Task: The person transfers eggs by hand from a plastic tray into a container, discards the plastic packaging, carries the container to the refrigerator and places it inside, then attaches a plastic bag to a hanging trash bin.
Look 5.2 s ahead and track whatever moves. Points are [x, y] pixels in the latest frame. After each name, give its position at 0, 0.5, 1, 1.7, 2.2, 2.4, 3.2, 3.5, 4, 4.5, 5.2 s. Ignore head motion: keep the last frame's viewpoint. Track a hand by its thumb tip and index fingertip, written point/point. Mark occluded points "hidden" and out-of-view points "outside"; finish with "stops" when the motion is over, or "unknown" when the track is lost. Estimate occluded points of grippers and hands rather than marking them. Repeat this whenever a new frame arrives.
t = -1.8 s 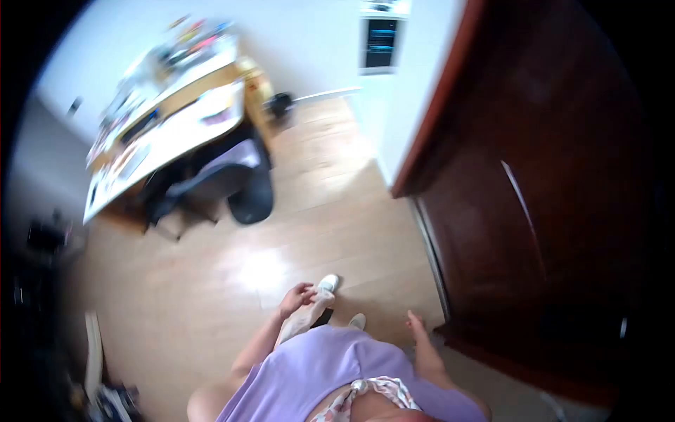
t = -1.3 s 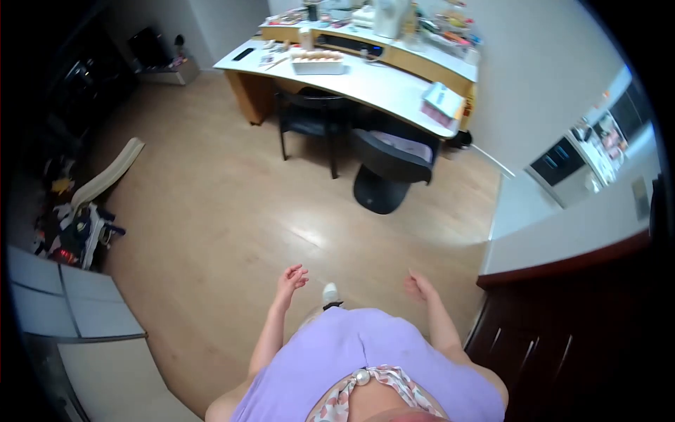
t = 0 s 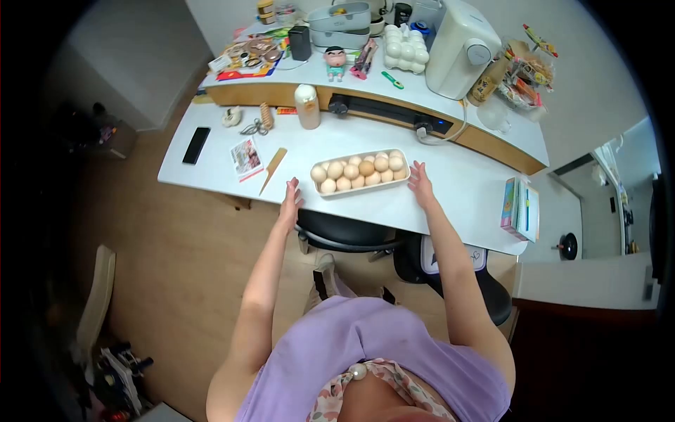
white container of eggs: [360, 172] [360, 176] [354, 196] [350, 199] [380, 223] [404, 264] outside [411, 415] [415, 393] [414, 396] [418, 400]
left hand: [287, 182]/[294, 180] [303, 168]/[323, 170] [296, 185]/[316, 188] [290, 181]/[310, 184] [325, 170]/[344, 185] [368, 196]/[381, 215] [455, 413]/[443, 411] [453, 398]/[442, 398] [454, 387]/[441, 385] [458, 396]/[437, 389] [447, 407]/[428, 399]
right hand: [424, 162]/[414, 162] [415, 161]/[396, 160] [411, 183]/[394, 181] [411, 188]/[397, 184] [441, 243]/[431, 233] [456, 303]/[450, 288] outside outside [381, 415]/[388, 409] [383, 421]/[388, 415] outside

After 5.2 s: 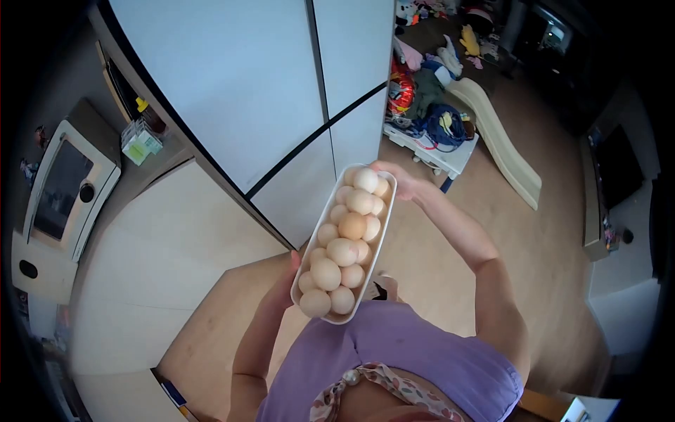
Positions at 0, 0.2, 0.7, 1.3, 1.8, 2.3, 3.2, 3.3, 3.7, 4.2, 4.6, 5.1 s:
white container of eggs: [345, 243] [343, 239] [350, 227] [346, 241] [348, 255] [355, 242] [391, 298] [400, 305] [415, 324] [419, 333] [413, 294] [387, 175]
white refrigerator door: [237, 79] [237, 79] [237, 79] [237, 79] [237, 79] [284, 106] [301, 121] [309, 142] [260, 203] [195, 255] [98, 202] [98, 202]
left hand: [291, 248]/[326, 248] [304, 250]/[327, 247] [332, 253]/[337, 240] [325, 281]/[332, 268] [337, 289]/[339, 278] [360, 277]/[359, 267] [405, 333]/[397, 317] [413, 338]/[405, 322] [428, 358]/[423, 341] [435, 363]/[427, 348] [418, 331]/[412, 309] [385, 204]/[378, 190]
right hand: [370, 167]/[358, 175] [358, 166]/[349, 175] [338, 161]/[327, 170] [314, 154]/[306, 184] [348, 120]/[330, 139] [339, 120]/[319, 128] [355, 175]/[345, 180] [355, 193]/[349, 196] [331, 274]/[327, 277] [306, 295]/[305, 301] [395, 226]/[374, 213] [453, 215]/[414, 158]

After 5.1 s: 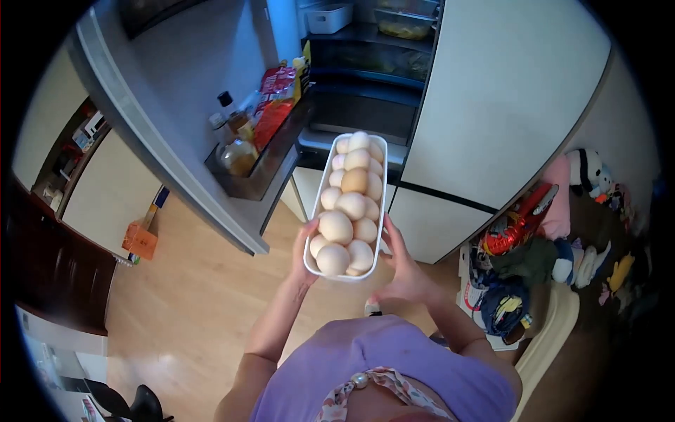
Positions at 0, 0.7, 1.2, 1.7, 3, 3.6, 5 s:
white container of eggs: [347, 206] [393, 58] [376, 29] [368, 23] [353, 17] [351, 15] [350, 12]
left hand: [311, 217]/[334, 215] [354, 56]/[370, 63] [346, 21]/[365, 24] [345, 14]/[365, 19] [353, 26]/[337, 26] [365, 36]/[334, 22] [362, 30]/[335, 22]
right hand: [368, 299]/[387, 215] [393, 102]/[405, 66] [380, 51]/[391, 28] [372, 37]/[383, 21] [352, 28]/[365, 19] [354, 26]/[360, 18] [403, 15]/[403, 15]

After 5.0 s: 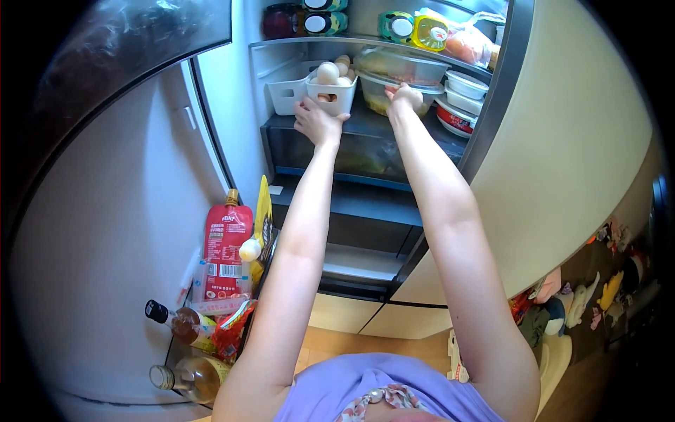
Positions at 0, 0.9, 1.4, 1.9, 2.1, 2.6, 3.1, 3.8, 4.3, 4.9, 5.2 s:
white container of eggs: [332, 87] [331, 87] [338, 80] [332, 83] [335, 86] [346, 99] [346, 99] hidden hidden hidden hidden
white refrigerator door: [121, 206] [121, 206] [121, 206] [121, 206] [121, 206] [121, 206] [116, 220] [295, 176] [304, 145] [294, 184] [294, 184]
empty white plastic bin: [288, 92] [288, 92] [280, 94] [280, 94] [277, 94] [299, 110] [299, 110] hidden hidden hidden hidden
left hand: [348, 112]/[309, 99] [346, 111]/[306, 100] [335, 105]/[301, 91] [341, 109]/[310, 90] [344, 116]/[312, 100] [352, 373]/[354, 372] [121, 399]/[129, 380] [425, 334]/[417, 331] [434, 232]/[428, 202] [369, 374]/[363, 352] outside
right hand: [404, 83]/[403, 84] [404, 81]/[401, 84] [292, 91]/[291, 79] [289, 94]/[290, 89] [286, 90]/[285, 83] [351, 264]/[356, 257] [432, 364]/[440, 358] [434, 364]/[467, 342] [420, 255]/[441, 223] [375, 316]/[374, 304] [324, 420]/[324, 416]

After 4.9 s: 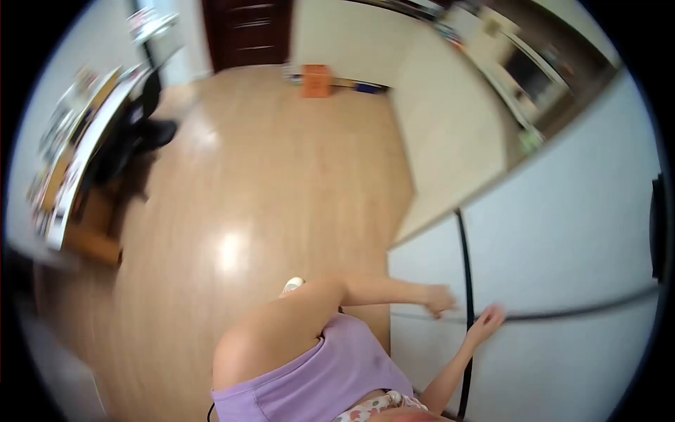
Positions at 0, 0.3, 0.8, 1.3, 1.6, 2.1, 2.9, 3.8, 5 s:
left hand: [438, 322]/[454, 311] [230, 270]/[223, 264] [189, 273]/[190, 270] [132, 164]/[129, 167] [134, 132]/[133, 135] [143, 63]/[143, 63] [149, 56]/[149, 58] [141, 48]/[140, 50] [152, 34]/[150, 38]
right hand: [489, 308]/[496, 305] [335, 298]/[337, 298] [253, 230]/[256, 234] [228, 157]/[232, 160] [165, 103]/[167, 104] [213, 104]/[212, 106] [169, 50]/[170, 52] [155, 39]/[156, 41] [160, 28]/[160, 28]

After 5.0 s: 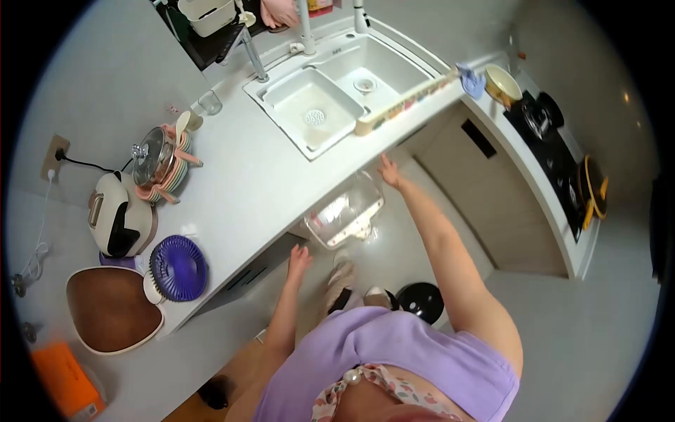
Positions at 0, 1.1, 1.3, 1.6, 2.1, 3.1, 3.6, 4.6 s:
beige cabinet door: [337, 200] [353, 230] [352, 238] [350, 246] [346, 252] [323, 276] stops
white hanging trash bin frame: [345, 212] [341, 261] [337, 268] [330, 273] [327, 277] [301, 291] [306, 299] [307, 304]
clear plastic bag: [343, 210] [340, 256] [337, 263] [331, 268] [329, 272] [304, 287] [309, 295] [310, 301]
left hand: [305, 244]/[296, 242] [296, 246]/[291, 239] [296, 246]/[294, 238] [298, 250]/[297, 241] [296, 252]/[296, 243] [280, 254]/[279, 251] [286, 263]/[284, 262] [293, 270]/[293, 264]
right hand: [375, 167]/[379, 152] [398, 246]/[403, 229] [394, 259]/[403, 243] [382, 269]/[400, 255] [367, 285]/[378, 276] [350, 319]/[358, 311] [353, 323]/[355, 322] [336, 331]/[340, 334]

